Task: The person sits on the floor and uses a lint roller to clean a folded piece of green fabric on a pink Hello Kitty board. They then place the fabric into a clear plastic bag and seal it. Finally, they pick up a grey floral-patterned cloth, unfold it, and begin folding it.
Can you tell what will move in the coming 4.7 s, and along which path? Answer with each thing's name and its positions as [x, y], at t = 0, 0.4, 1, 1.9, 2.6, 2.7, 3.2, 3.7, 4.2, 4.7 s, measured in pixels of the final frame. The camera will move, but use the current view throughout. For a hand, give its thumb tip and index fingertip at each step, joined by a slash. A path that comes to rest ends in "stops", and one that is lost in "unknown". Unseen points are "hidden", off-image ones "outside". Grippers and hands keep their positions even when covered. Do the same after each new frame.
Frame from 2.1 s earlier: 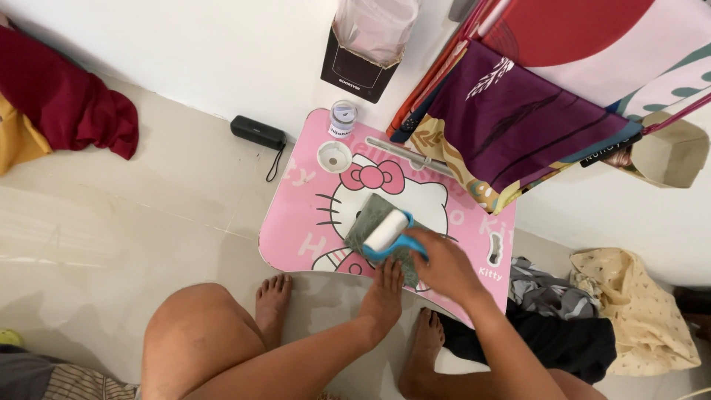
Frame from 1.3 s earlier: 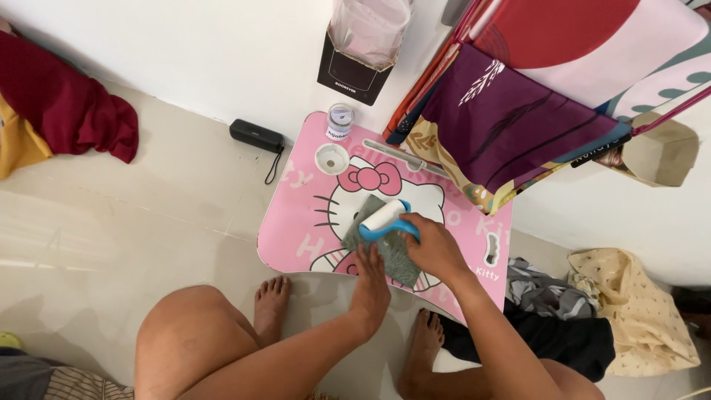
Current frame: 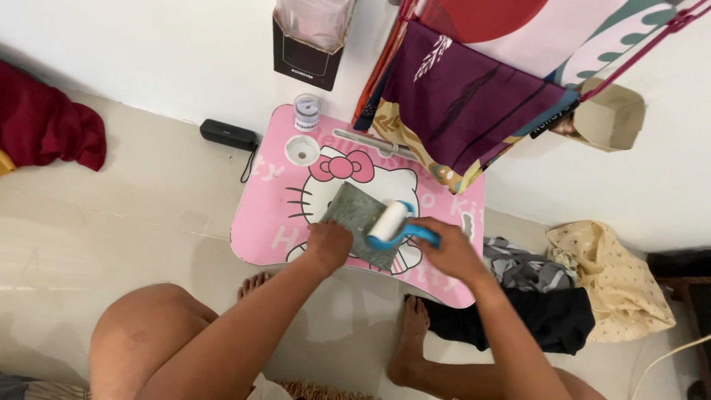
blue lint roller: [400, 229] [420, 251] [650, 139] [600, 149] stops
left hand: [335, 245]/[335, 237] [336, 246]/[333, 244] [342, 247]/[339, 236] [378, 193]/[384, 201] [261, 65]/[304, 56] [253, 83]/[288, 56] [263, 64]/[290, 48] [264, 36]/[293, 26] [284, 41]/[313, 79] [281, 32]/[318, 37]
right hand: [419, 240]/[407, 222] [440, 262]/[429, 248] [643, 161]/[664, 145] [647, 170]/[616, 152] [527, 189]/[523, 189] [479, 184]/[473, 181] [338, 115]/[333, 107] [316, 111]/[313, 106] [311, 95]/[310, 96] [332, 105]/[337, 103]

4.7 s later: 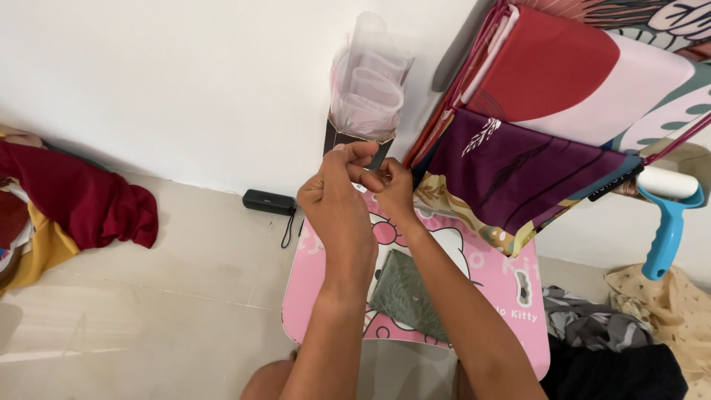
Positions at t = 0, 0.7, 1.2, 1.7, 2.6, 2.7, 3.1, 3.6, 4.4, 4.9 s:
folded green fabric: [404, 296] [404, 296] [404, 296] [404, 296] [404, 296] [404, 296] [404, 296] [404, 296] [419, 296] [425, 295]
white hijabku label: hidden [475, 246] [455, 258] [425, 280] [423, 300] [424, 300] [423, 300] [423, 300] [424, 297] hidden
left hand: [346, 152]/[380, 151] [478, 242]/[466, 235] [432, 251]/[428, 251] [394, 303]/[394, 289] [393, 356]/[391, 318] [393, 355]/[400, 321] [394, 336]/[405, 311] [395, 339]/[409, 309] [408, 314]/[403, 302] [410, 290]/[397, 274]
right hand: [370, 176]/[376, 174] [495, 232]/[498, 211] [469, 262]/[468, 252] [436, 282]/[434, 275] [434, 354]/[427, 312] [435, 350]/[425, 312] [443, 346]/[427, 314] [447, 345]/[429, 314] [449, 319]/[438, 310] [456, 298]/[456, 291]

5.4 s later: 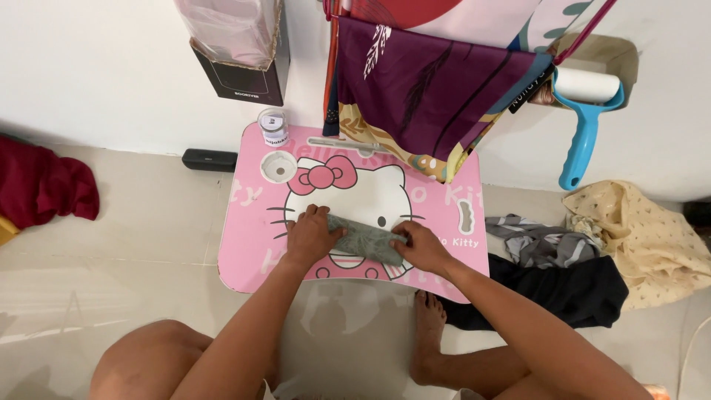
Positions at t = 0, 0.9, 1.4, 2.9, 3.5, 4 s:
folded green fabric: [366, 240] [361, 296] [363, 287] [395, 278] [402, 281] [410, 277]
left hand: [344, 230]/[326, 212] [350, 259]/[344, 234] [360, 244]/[335, 230] [233, 54]/[237, 31] outside/[220, 18] outside
right hand: [393, 243]/[394, 231] [373, 288]/[388, 268] [374, 283]/[366, 238] [384, 231]/[369, 184] [385, 232]/[368, 186] [392, 229]/[379, 183]

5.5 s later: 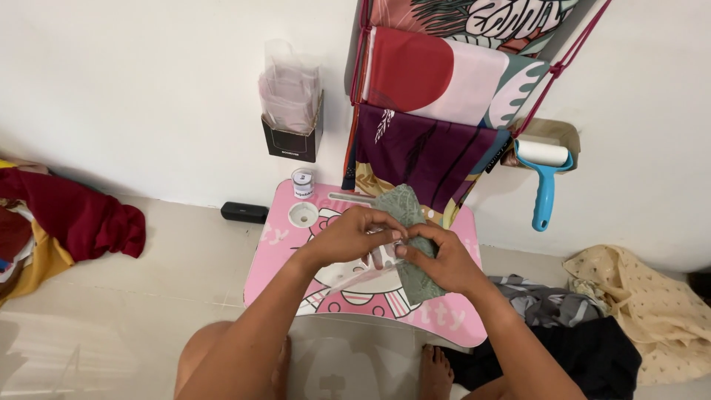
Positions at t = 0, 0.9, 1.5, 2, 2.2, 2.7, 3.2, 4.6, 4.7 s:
folded green fabric: [412, 242] [433, 224] [442, 219] [434, 225] [434, 226] [440, 219] [438, 237] [424, 254] [424, 255]
clear plastic bag: [353, 269] [374, 242] [368, 239] [365, 246] [368, 246] [370, 246] [366, 236] stops
left hand: [399, 236]/[406, 234] [370, 232]/[368, 207] [365, 212]/[370, 205] [364, 206]/[374, 207] [368, 203]/[376, 212] [367, 212]/[370, 211] [375, 213]/[373, 208] [383, 223]/[381, 210] [385, 227]/[386, 206]
right hand: [399, 248]/[397, 240] [426, 225]/[426, 226] [423, 229]/[432, 222] [424, 225]/[422, 225] [425, 226]/[425, 225] [434, 217]/[430, 217] [436, 244]/[435, 199] [422, 257]/[409, 218] [423, 258]/[410, 218]

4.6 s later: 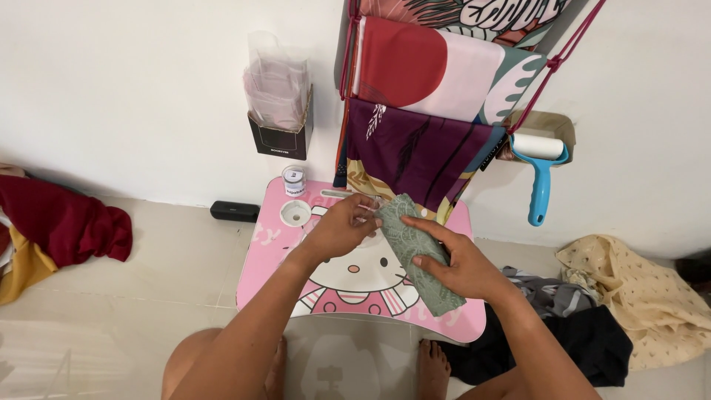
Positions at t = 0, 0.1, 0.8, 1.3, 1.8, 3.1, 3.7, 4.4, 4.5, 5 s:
folded green fabric: [419, 253] [420, 255] [422, 256] [409, 256] [408, 255] [410, 260] [391, 214] [366, 220] [359, 219] [351, 216]
clear plastic bag: [361, 236] [361, 236] [368, 230] [349, 216] [351, 199] [365, 212] [388, 207] [367, 222] [359, 222] [358, 220]
left hand: [377, 222]/[374, 207] [378, 225]/[379, 204] [381, 225]/[388, 190] [375, 208]/[386, 196] [392, 217]/[402, 203] [393, 237]/[383, 227] [413, 256]/[384, 220] [346, 190]/[368, 191] [327, 191]/[361, 188] [311, 184]/[347, 183]
right hand: [417, 257]/[403, 217] [419, 258]/[404, 217] [419, 256]/[409, 213] [408, 264]/[389, 230] [408, 264]/[389, 237] [411, 267]/[419, 208] [409, 249]/[447, 200] [387, 259]/[420, 208] [388, 260]/[413, 214] [421, 240]/[427, 230]

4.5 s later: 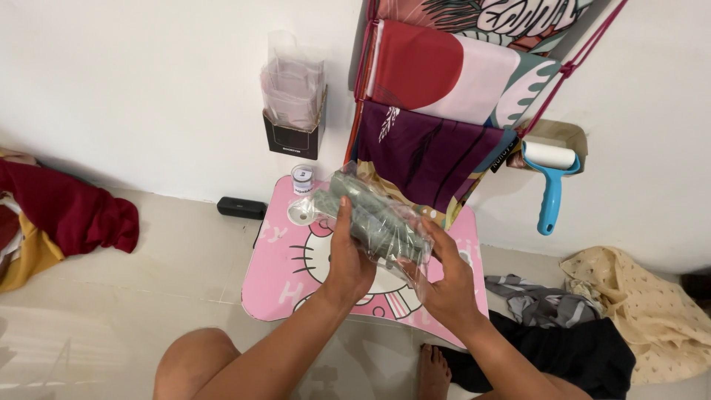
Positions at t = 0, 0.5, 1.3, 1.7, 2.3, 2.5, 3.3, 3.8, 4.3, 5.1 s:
folded green fabric: [373, 219] [365, 216] [365, 215] [354, 210] [372, 213] [377, 216] [376, 218] [373, 243] [372, 247] [386, 229]
white hijabku label: hidden [362, 211] [366, 212] [354, 203] [382, 205] [388, 207] [396, 202] hidden hidden [390, 213]
clear plastic bag: [373, 222] [372, 220] [376, 221] [365, 218] [384, 230] [388, 233] [400, 241] [380, 251] [378, 254] [401, 252]
left hand: [344, 190]/[376, 189] [328, 183]/[362, 183] [339, 186]/[346, 198] [314, 178]/[343, 176] [325, 181]/[368, 175] [326, 184]/[373, 178] [341, 191]/[405, 187] [458, 309]/[422, 260] [434, 279]/[399, 249] [366, 207]/[391, 207]
right hand: [400, 261]/[427, 217] [434, 243]/[441, 233] [446, 228]/[450, 225] [440, 249]/[443, 246] [405, 280]/[385, 239] [388, 277]/[377, 239] [397, 263]/[385, 219] [419, 252]/[401, 243] [410, 260]/[400, 252] [415, 287]/[396, 247]

